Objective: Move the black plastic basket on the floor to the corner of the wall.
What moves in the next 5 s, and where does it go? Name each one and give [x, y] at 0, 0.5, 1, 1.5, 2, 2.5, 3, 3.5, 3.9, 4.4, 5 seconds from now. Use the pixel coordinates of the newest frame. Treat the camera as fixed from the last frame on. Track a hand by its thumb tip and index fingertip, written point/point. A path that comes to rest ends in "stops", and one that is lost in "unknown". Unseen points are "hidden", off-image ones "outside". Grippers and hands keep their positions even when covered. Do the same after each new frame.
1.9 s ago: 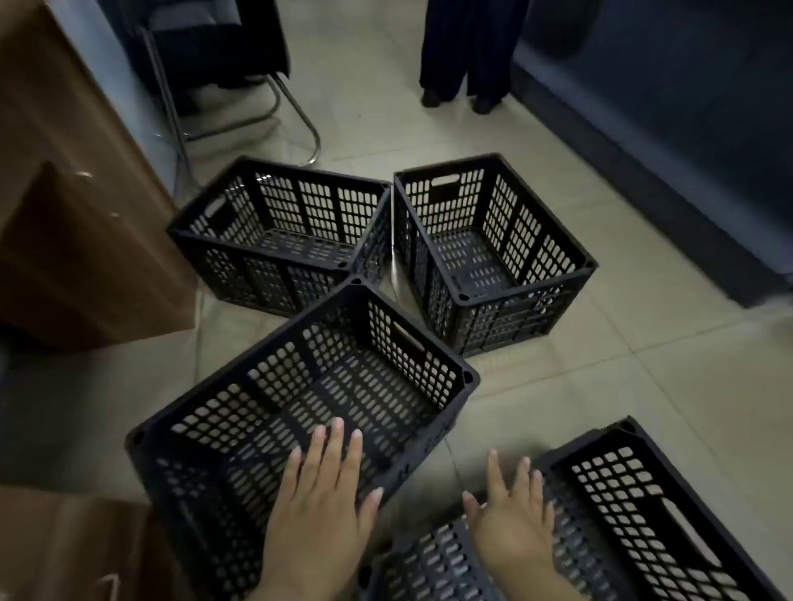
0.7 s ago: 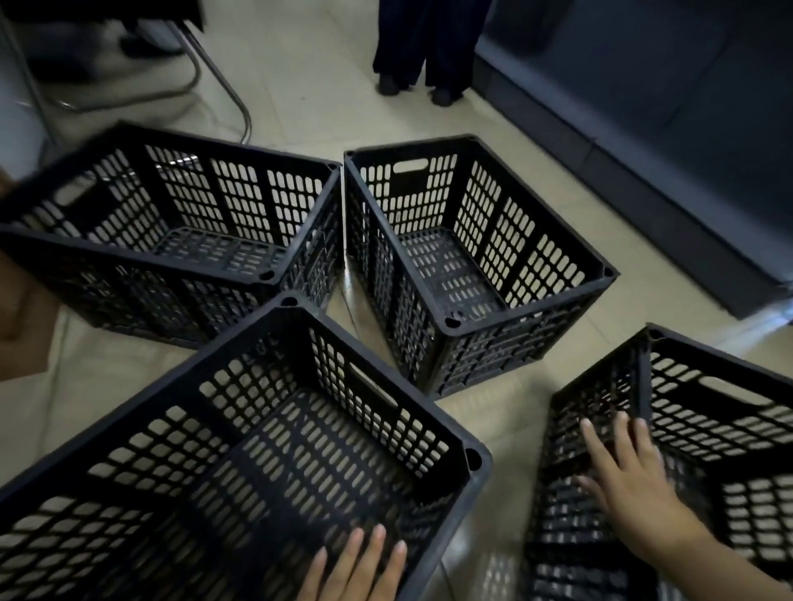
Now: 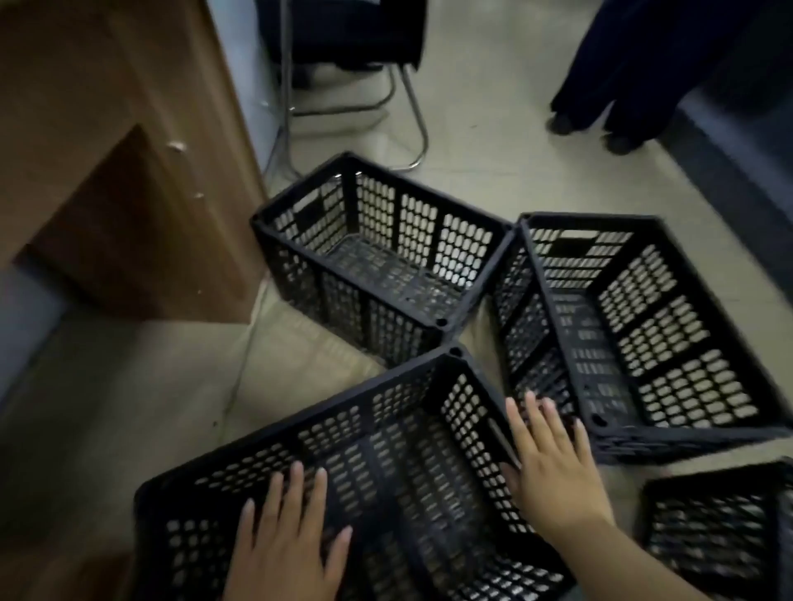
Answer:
black plastic basket: [365, 496] [365, 496] [378, 530] outside hidden hidden hidden hidden hidden hidden hidden
left hand: [351, 518]/[326, 513] [215, 570]/[197, 516] outside/[195, 538] outside unknown
right hand: [499, 452]/[521, 389] [510, 459]/[484, 410] [516, 443]/[498, 401] [551, 519]/[508, 463] outside unknown

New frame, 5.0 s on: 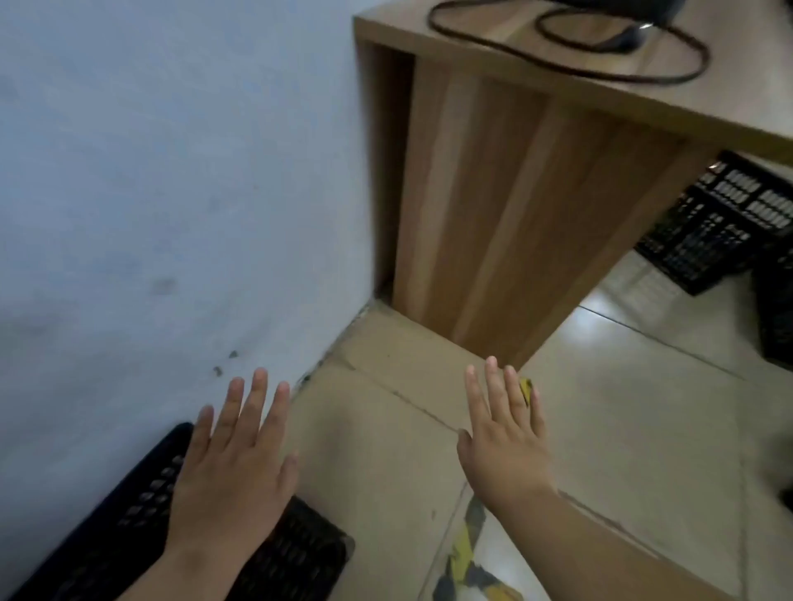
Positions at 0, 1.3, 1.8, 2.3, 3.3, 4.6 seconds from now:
left hand: [288, 455]/[274, 389] outside outside outside outside outside
right hand: [463, 410]/[484, 358] outside outside outside outside [791, 426]/[765, 397]

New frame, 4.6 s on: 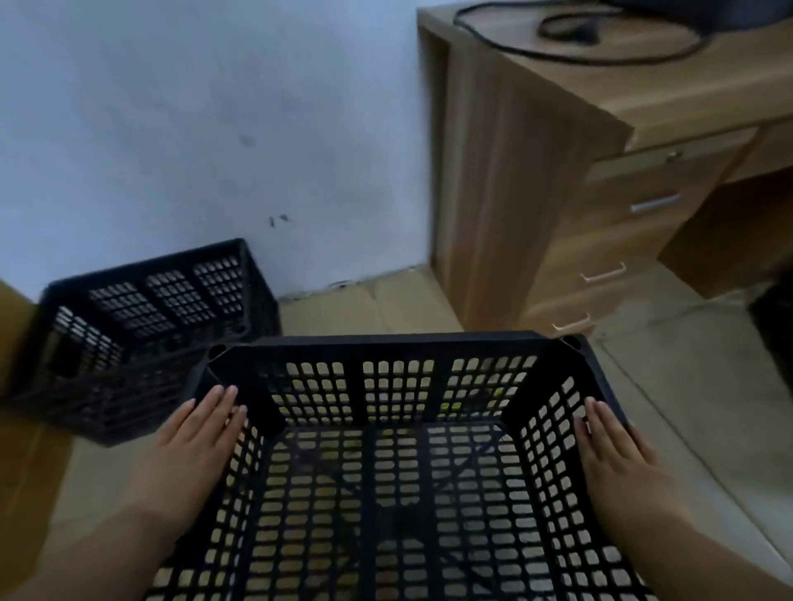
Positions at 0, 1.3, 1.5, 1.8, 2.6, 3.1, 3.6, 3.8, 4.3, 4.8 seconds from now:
black plastic basket: [399, 489] [359, 268] [351, 269] [343, 271] [341, 282] [339, 276] [336, 283] [336, 284] [334, 270] [319, 222]
left hand: [216, 447]/[252, 396] [273, 280]/[284, 251] [255, 287]/[270, 260] [252, 281]/[258, 274] [252, 294]/[262, 273] [264, 274]/[270, 254] [254, 276]/[261, 257] [257, 274]/[263, 253] [266, 263]/[264, 233] [279, 213]/[276, 169]
right hand: [580, 463]/[564, 412] [438, 250]/[421, 239] [436, 246]/[440, 245] [421, 242]/[423, 239] [415, 249]/[405, 236] [415, 246]/[405, 229] [411, 253]/[401, 234] [413, 254]/[403, 235] [402, 229]/[395, 209] [386, 208]/[384, 170]

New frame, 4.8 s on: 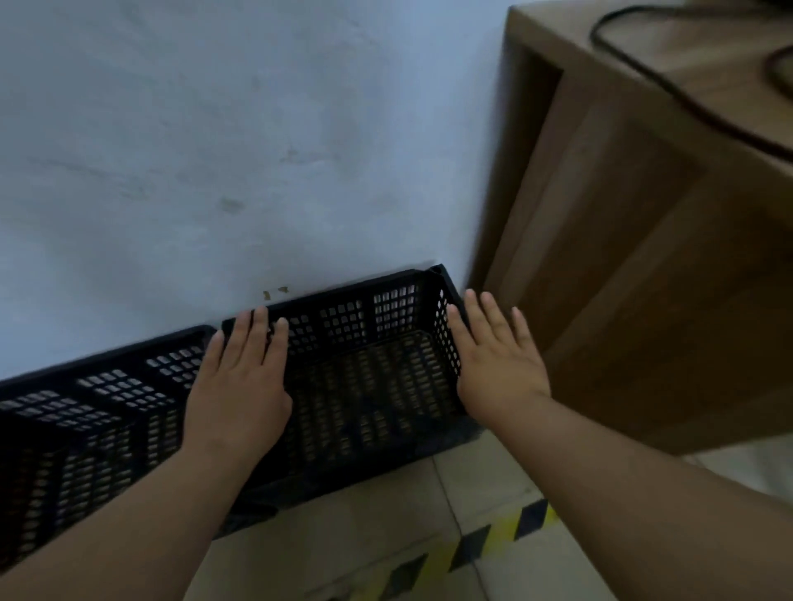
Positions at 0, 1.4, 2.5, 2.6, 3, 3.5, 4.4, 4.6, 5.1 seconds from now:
left hand: [286, 370]/[278, 301] outside outside outside outside outside outside outside outside

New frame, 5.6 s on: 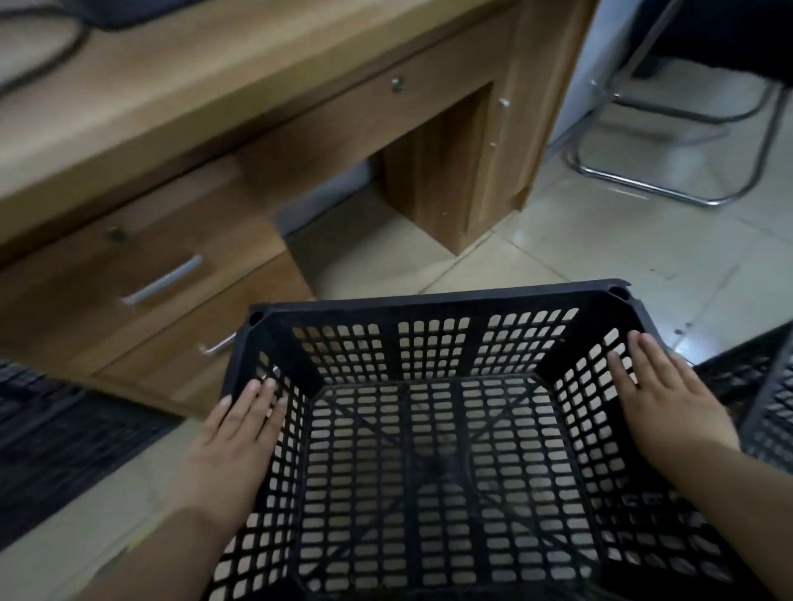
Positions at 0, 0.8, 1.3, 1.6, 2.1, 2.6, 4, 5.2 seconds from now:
black plastic basket: [440, 446] outside outside outside outside outside outside outside
left hand: [237, 480]/[270, 413] outside unknown
right hand: [643, 402]/[613, 341] outside outside outside outside outside outside outside

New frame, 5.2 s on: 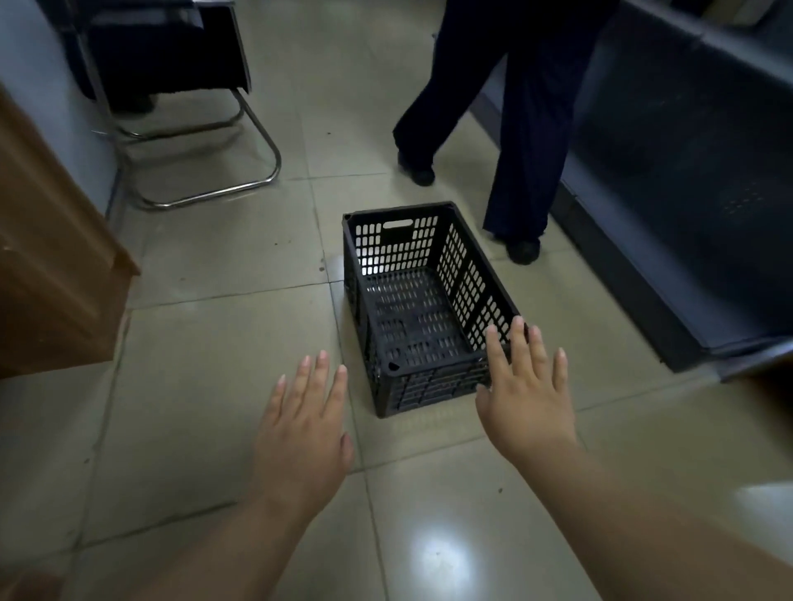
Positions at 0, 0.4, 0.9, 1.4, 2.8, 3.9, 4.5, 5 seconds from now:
black plastic basket: [421, 304] [421, 304] [421, 304] [421, 304] [381, 469] outside hidden hidden
left hand: [338, 448]/[330, 378] [457, 349]/[438, 337] [465, 318]/[438, 312] [425, 393]/[413, 392] [253, 514]/[254, 460] unknown
right hand: [483, 371]/[499, 314] [495, 309]/[501, 269] [485, 297]/[480, 267] [461, 312]/[455, 282] [464, 367]/[443, 340] outside unknown

